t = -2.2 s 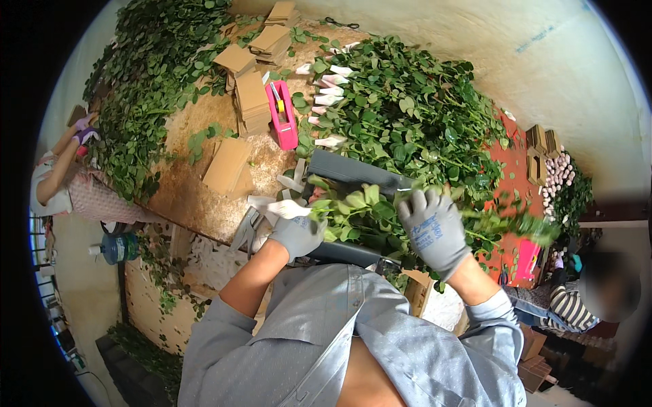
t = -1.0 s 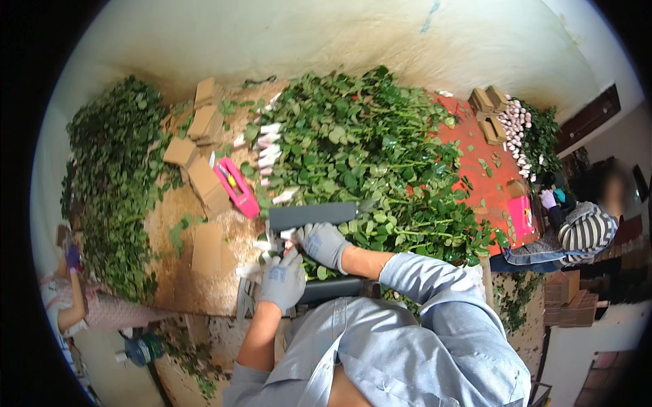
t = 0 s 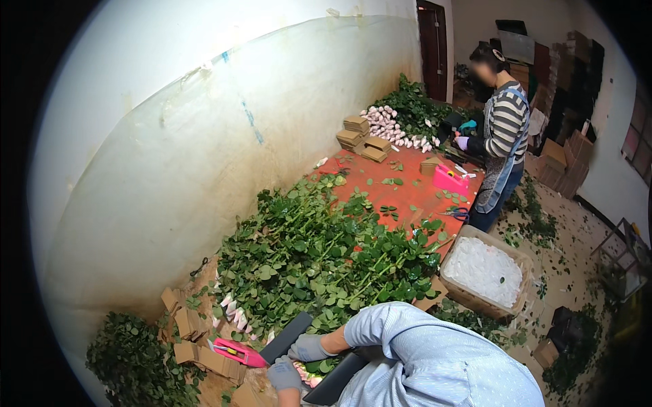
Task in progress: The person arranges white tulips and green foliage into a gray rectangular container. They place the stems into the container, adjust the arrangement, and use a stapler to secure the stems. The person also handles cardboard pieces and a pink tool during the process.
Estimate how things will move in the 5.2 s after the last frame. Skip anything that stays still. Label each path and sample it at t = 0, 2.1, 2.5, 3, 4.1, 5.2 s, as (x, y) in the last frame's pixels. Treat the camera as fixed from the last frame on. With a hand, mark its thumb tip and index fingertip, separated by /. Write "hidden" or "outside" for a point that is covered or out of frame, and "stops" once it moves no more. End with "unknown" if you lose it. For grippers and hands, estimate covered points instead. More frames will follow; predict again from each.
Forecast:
leafy pink rose stem: (316, 349) (317, 337) (317, 338) (318, 339) (320, 331) (314, 341)
left hand: (291, 365)/(287, 363) (328, 379)/(319, 370) (307, 390)/(300, 385) (341, 384)/(325, 374) (318, 374)/(311, 365) outside
right hand: (296, 358)/(298, 353) (314, 353)/(307, 352) (320, 359)/(316, 357) (319, 360)/(313, 358) (310, 351)/(302, 347) (322, 367)/(316, 358)

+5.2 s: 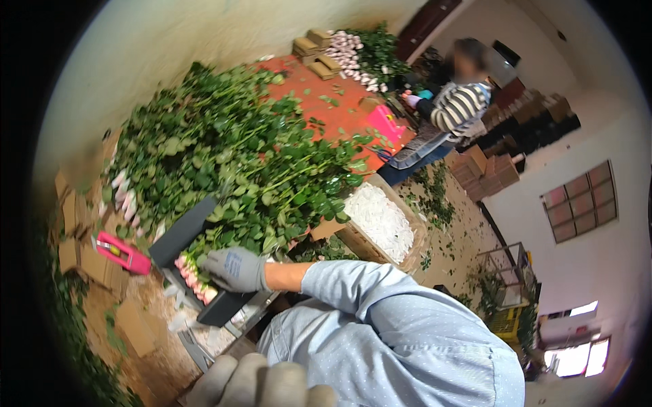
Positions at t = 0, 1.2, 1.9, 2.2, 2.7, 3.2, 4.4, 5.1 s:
gray corrugated wrapping sheet: (199, 254) (207, 278) (221, 259) (220, 269) (217, 272) (216, 273) (224, 262) (229, 256)
brown cardboard piece: (135, 326) (135, 326) (135, 326) (135, 326) (135, 326) (135, 326) (132, 317) (181, 283)
bunch of white mesh sleeves: (175, 300) (175, 300) (175, 300) (176, 306) (181, 298) (212, 333) hidden hidden
left hand: (323, 385)/(304, 392) (186, 317)/(178, 310) (222, 285)/(220, 278) (180, 303)/(175, 290) (171, 292)/(170, 285) (220, 331)/(208, 323) (149, 320)/(123, 320) (187, 289)/(186, 279)
right hand: (214, 279)/(209, 267) (218, 260)/(212, 255) (206, 265)/(190, 258) (206, 262)/(188, 256) (202, 265)/(187, 261) (200, 265)/(186, 261) (206, 252)/(189, 250) (206, 261)/(190, 253)

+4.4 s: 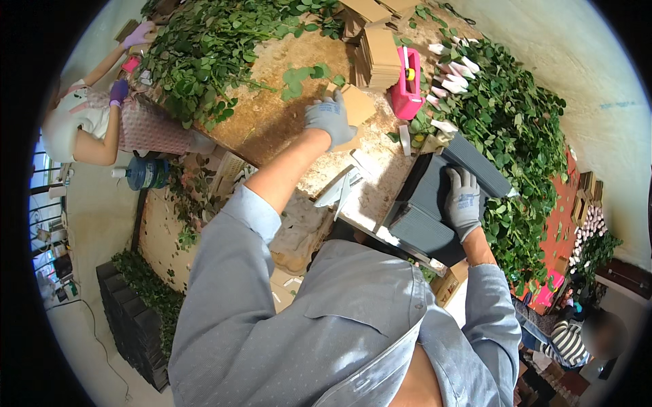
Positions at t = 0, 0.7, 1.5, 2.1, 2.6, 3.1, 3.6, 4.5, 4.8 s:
gray corrugated wrapping sheet: (435, 200) (448, 207) (458, 200) (456, 198) (455, 200) (456, 203) (454, 187) (468, 192) (468, 192)
brown cardboard piece: (351, 107) (442, 183) (435, 192) (453, 186) stops
leafy pink rose stem: hidden hidden hidden (485, 127) (498, 128) (480, 202) (464, 227) (445, 238) (444, 239)
white mesh bud sleeve: hidden hidden hidden hidden (462, 70) (412, 164) (424, 182) (390, 200) (326, 161)
left hand: (354, 128)/(335, 93) (435, 188)/(440, 183) (421, 228)/(427, 209) (409, 221)/(420, 212) (408, 221)/(419, 213) (409, 223)/(420, 211) (408, 224)/(414, 217) (381, 186)/(381, 183) (403, 215)/(410, 201)
right hand: (453, 189)/(450, 170) (445, 190)/(448, 172) (440, 188)/(441, 198) (484, 127)/(482, 122) (506, 132)/(507, 127) (513, 217)/(514, 202) (452, 205)/(454, 192) (439, 217)/(432, 202) (434, 221)/(429, 212)

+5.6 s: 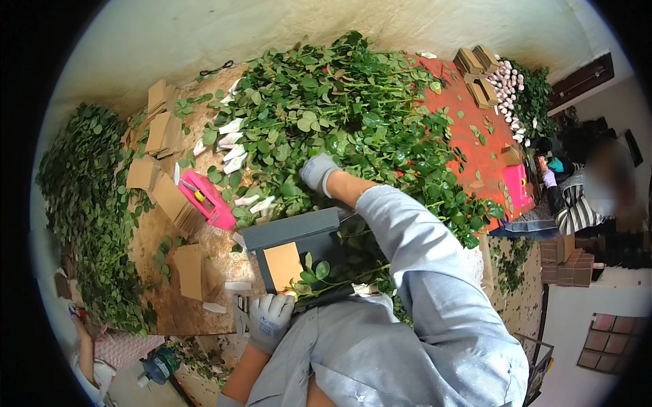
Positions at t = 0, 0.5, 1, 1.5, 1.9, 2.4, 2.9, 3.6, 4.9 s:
leafy pink rose stem: (318, 173) (341, 248) (345, 251) (345, 264) (342, 265) (342, 272) (333, 276) stops
leafy pink rose stem: hidden hidden hidden hidden hidden hidden (307, 131) (334, 224) (337, 258)
white mesh bud sleeve: (246, 200) (238, 295) (277, 265) (283, 282) (262, 274) (237, 263) stops
white mesh bud sleeve: hidden hidden hidden hidden hidden hidden (232, 155) (235, 260) (285, 265)
left hand: (289, 308)/(292, 300) (293, 307)/(293, 294) (293, 307)/(294, 294) (270, 290)/(271, 284) (247, 302)/(242, 292) (296, 308)/(297, 293) (289, 310)/(294, 296) (296, 302)/(297, 292) (268, 275)/(265, 269)
right hand: (308, 174)/(307, 171) (350, 248)/(354, 241) (313, 270)/(305, 256) (304, 277)/(295, 270) (303, 280)/(294, 272) (298, 273)/(290, 263) (285, 134)/(284, 122) (333, 229)/(331, 218) (302, 268)/(293, 256)

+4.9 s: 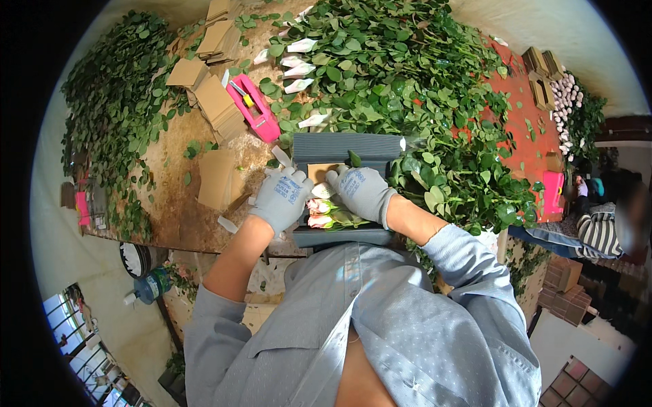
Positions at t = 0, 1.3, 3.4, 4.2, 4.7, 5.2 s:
leafy pink rose stem: hidden (383, 82) (399, 176) (392, 178) (387, 182) (383, 182)
white mesh bud sleeve: (322, 190) (279, 173) stops
white mesh bud sleeve: hidden (296, 72) (315, 177) (322, 175) (319, 174) hidden
left hand: (303, 195)/(301, 188) (316, 232)/(327, 211) (325, 230)/(328, 204) (315, 191)/(317, 172) (297, 178)/(299, 175) (307, 206)/(309, 187)
right hand: (342, 195)/(336, 180) (374, 75)/(372, 68) (411, 190)/(409, 176) (340, 178)/(336, 166) stops

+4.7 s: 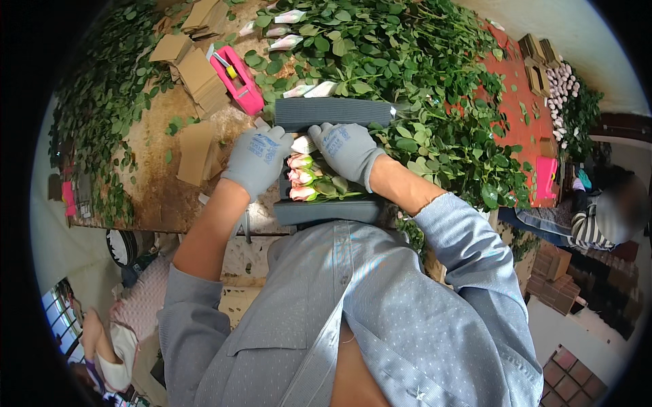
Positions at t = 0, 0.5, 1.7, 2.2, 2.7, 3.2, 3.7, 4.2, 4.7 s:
leafy pink rose stem: (387, 90) (387, 90) (386, 49) (391, 141) (385, 135) (386, 135) (385, 134) (382, 128) (382, 128)
left hand: (280, 149)/(281, 146) (289, 177)/(291, 156) (306, 181)/(317, 159) (311, 181)/(319, 163) (309, 180)/(311, 172) (309, 180)/(311, 171) stops
right hand: (325, 148)/(320, 135) (325, 153)/(316, 138) (384, 46)/(386, 43) (387, 151)/(392, 145) (328, 139)/(327, 127) (324, 142)/(325, 131) (320, 140)/(320, 129) (322, 143)/(314, 128) (322, 140)/(319, 127)

